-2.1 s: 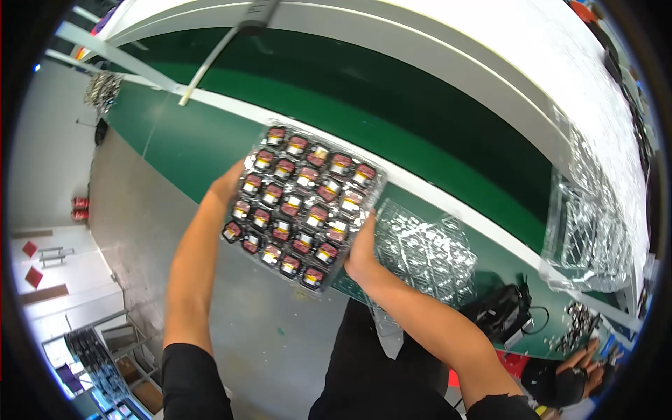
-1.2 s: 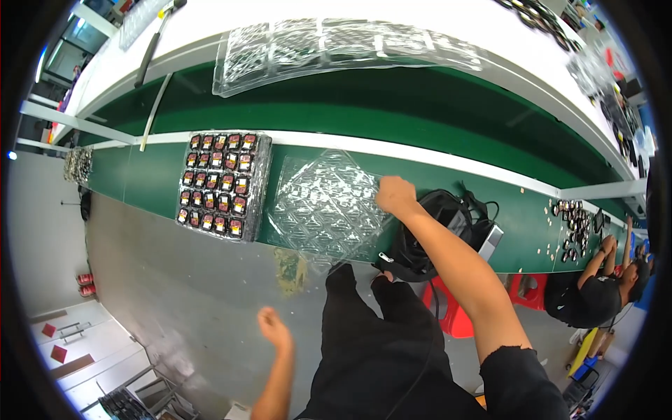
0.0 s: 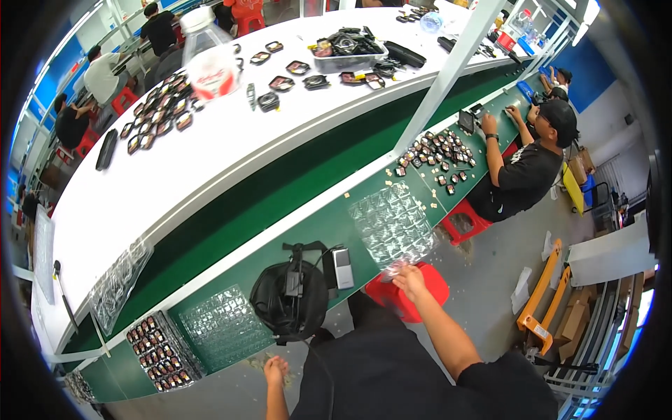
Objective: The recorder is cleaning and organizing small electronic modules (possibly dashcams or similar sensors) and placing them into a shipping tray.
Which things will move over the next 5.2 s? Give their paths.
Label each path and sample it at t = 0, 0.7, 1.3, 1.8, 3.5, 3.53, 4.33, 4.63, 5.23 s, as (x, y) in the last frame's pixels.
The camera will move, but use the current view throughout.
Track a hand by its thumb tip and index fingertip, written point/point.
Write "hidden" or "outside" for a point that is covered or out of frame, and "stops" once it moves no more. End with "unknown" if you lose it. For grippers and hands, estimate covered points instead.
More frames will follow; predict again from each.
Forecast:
clear plastic compartment tray: (392, 226) (370, 222) (361, 223) stops
black module with red circuit board: (450, 190) (450, 190) (450, 190) (450, 190) (429, 183) (430, 184) (439, 184) (440, 189) (409, 200)
left hand: (276, 359)/(278, 356) (322, 349)/(325, 347) (368, 315)/(365, 312) (349, 270)/(325, 261) (333, 280)/(322, 282) (332, 281)/(321, 283) (341, 324)/(333, 325) (346, 324)/(339, 323) (327, 312)/(321, 307)
right hand: (403, 263)/(400, 267) (382, 262)/(389, 269) (429, 259)/(433, 258) (424, 213)/(421, 202) (436, 193)/(433, 191) (437, 193)/(433, 192) (446, 190)/(444, 186) (444, 194)/(441, 188) (424, 206)/(414, 202)

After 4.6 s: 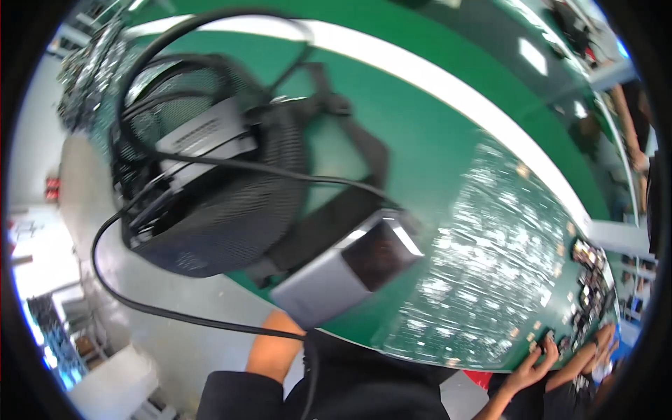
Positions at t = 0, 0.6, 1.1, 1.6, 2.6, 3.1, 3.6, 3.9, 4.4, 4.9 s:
black module with red circuit board: (546, 340) (533, 317) (518, 312) (518, 312) (503, 367) (500, 359) (491, 356) stops
metal tweezers: hidden (579, 344) (579, 344) (569, 324) (556, 374) (540, 374) (528, 368) stops
left hand: (279, 297)/(275, 285) (278, 267)/(280, 252) (336, 321)/(341, 303) outside (499, 379)/(519, 373) (500, 382)/(522, 345) (493, 378)/(510, 342) stops
right hand: (541, 349)/(547, 340) (524, 340)/(531, 324) (544, 338)/(558, 324) (563, 330)/(566, 328) (522, 364)/(522, 355) (503, 362)/(523, 352) (497, 358)/(513, 351) stops

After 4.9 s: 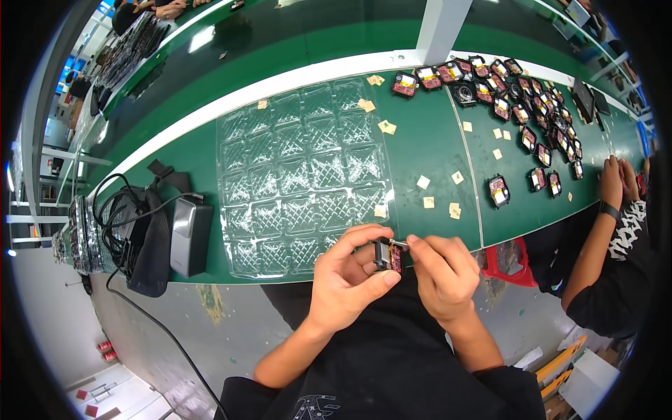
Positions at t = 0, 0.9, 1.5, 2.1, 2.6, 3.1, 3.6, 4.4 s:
black module with red circuit board: (389, 255) (389, 254) (386, 251) (386, 251) (388, 254) (368, 259) (378, 242) (385, 223)
black module with red circuit board: (499, 191) (499, 191) (499, 191) (499, 191) (499, 191) (499, 191) (484, 204) (418, 246)
metal tweezers: (405, 245) (403, 246) (404, 245) (402, 245) (402, 247) (463, 228) (482, 219) (438, 273)
right hand: (415, 250)/(412, 237) (411, 252)/(409, 239) (414, 251)/(413, 235) (418, 253)/(411, 238) (416, 253)/(412, 240) (463, 235)/(467, 220) (477, 211)/(489, 194) (405, 266)/(425, 236)

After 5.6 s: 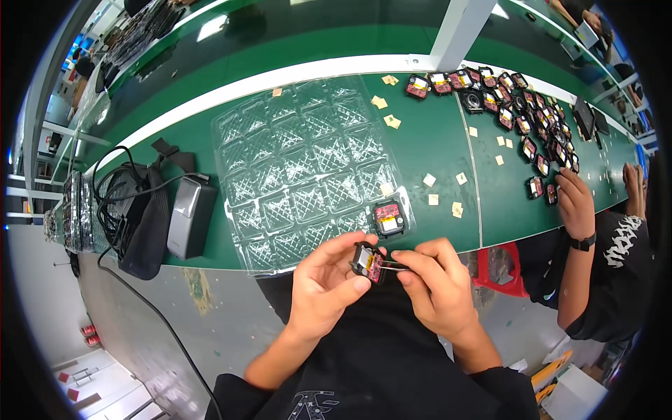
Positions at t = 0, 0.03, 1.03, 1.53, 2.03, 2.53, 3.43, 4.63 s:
black module with red circuit board: (368, 262) (369, 264) (375, 265) (375, 263) (375, 262) (381, 259) (377, 182) (374, 188)
black module with red circuit board: (534, 188) (534, 188) (534, 188) (534, 188) (534, 188) (534, 188) (517, 205) (406, 269)
metal tweezers: (397, 267) (397, 267) (395, 255) (394, 255) (393, 255) (397, 256) (510, 206) (429, 269)
left hand: (364, 281)/(360, 231) (366, 283)/(360, 231) (374, 285)/(365, 239) (376, 283)/(366, 239) (376, 281)/(369, 238) (382, 278)/(372, 233) (392, 205)/(381, 187) (407, 271)/(401, 258)
right hand: (396, 278)/(399, 255) (398, 272)/(399, 254) (405, 260)/(406, 253) (400, 261)/(404, 251) (398, 260)/(403, 251) (399, 259)/(405, 251) (509, 200)/(520, 194) (387, 291)/(416, 264)

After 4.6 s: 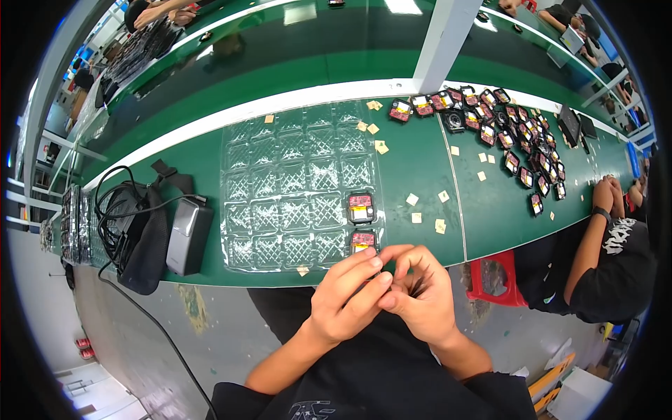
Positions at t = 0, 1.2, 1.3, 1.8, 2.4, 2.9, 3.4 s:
black module with red circuit board: (388, 281) (359, 278) (360, 278) (363, 279) (351, 282) (336, 252) (331, 247)
black module with red circuit board: hidden hidden hidden hidden hidden (512, 193) (484, 217)
metal tweezers: (413, 281) (383, 269) (383, 269) (384, 270) (379, 272) (489, 224) (488, 224)
left hand: (393, 284)/(385, 272) (370, 298)/(359, 248) (370, 296)/(358, 247) (372, 299)/(362, 247) (364, 298)/(354, 255) (352, 273)/(342, 255) (338, 267)/(339, 262)
right hand: (373, 303)/(400, 277) (385, 275)/(390, 267) (383, 275)/(390, 268) (387, 274)/(394, 269) (389, 273)/(393, 266) (479, 225)/(485, 209) (480, 220)/(490, 215)

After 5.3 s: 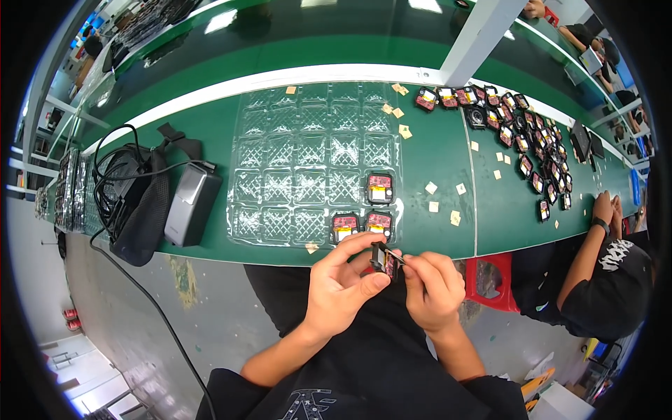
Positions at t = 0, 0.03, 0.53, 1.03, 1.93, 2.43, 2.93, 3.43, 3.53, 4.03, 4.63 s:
black module with red circuit board: (385, 261) (386, 261) (348, 227) (356, 193) (345, 187) stops
black module with red circuit board: (543, 210) (543, 210) (543, 210) (519, 225) (387, 288) (368, 259) (371, 264) (370, 267) (373, 266) (380, 263) (382, 263)
metal tweezers: (400, 259) (400, 259) hidden hidden (402, 287) (395, 263) stops
left hand: (385, 278)/(379, 235) (384, 277)/(378, 234) (360, 244)/(345, 230) (358, 208)/(354, 192) (358, 259)/(396, 247) (362, 276)/(372, 228) (379, 285)/(373, 237) (381, 285)/(372, 238) (383, 285)/(374, 237) (388, 279)/(379, 233) (390, 281)/(379, 235)
right hand: (404, 264)/(411, 256) (404, 264)/(410, 256) (532, 208)/(550, 203) (511, 220)/(523, 218) (379, 299)/(385, 269) (394, 277)/(400, 254) (397, 267)/(402, 257) (398, 267)/(403, 259) (400, 267)/(405, 259) (404, 263)/(409, 258) (399, 264)/(403, 257)

